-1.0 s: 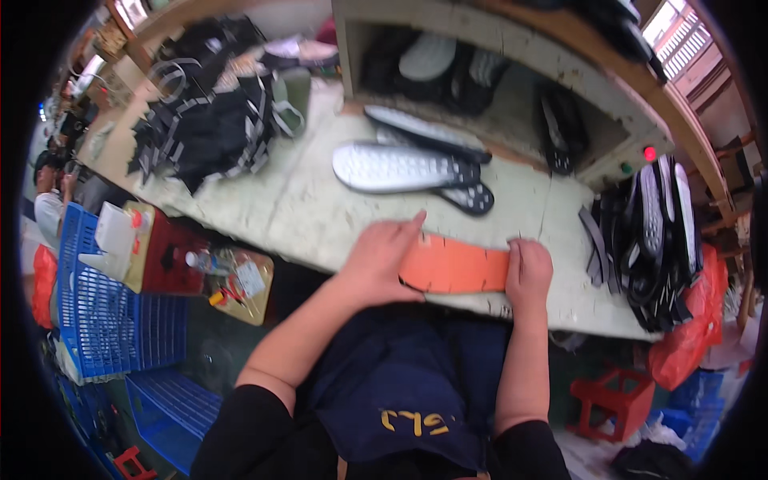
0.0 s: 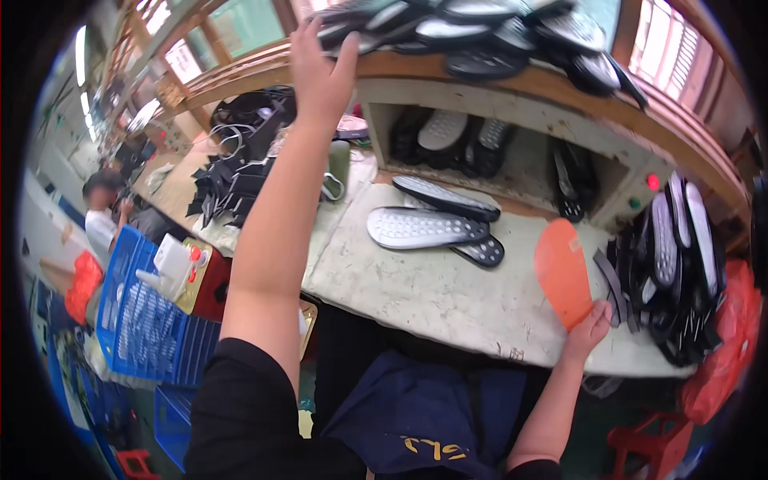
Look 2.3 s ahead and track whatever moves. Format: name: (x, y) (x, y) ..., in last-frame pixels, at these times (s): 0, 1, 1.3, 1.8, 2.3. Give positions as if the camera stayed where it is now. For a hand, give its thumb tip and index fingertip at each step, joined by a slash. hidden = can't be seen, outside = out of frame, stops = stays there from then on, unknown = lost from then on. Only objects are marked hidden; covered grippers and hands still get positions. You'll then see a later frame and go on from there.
orange insole template: (565, 276) (494, 320) (468, 312) stops
white and black shoe sole: (426, 228) (433, 307) (414, 307) (409, 311) (407, 308)
left hand: (359, 49)/(317, 25) (443, 330)/(436, 262) (424, 334)/(423, 277) (424, 329)/(423, 287) (424, 328)/(423, 288)
right hand: (600, 302)/(588, 310) (548, 309)/(550, 319) (521, 296)/(527, 301) (513, 290)/(520, 297) (526, 273)/(521, 270)

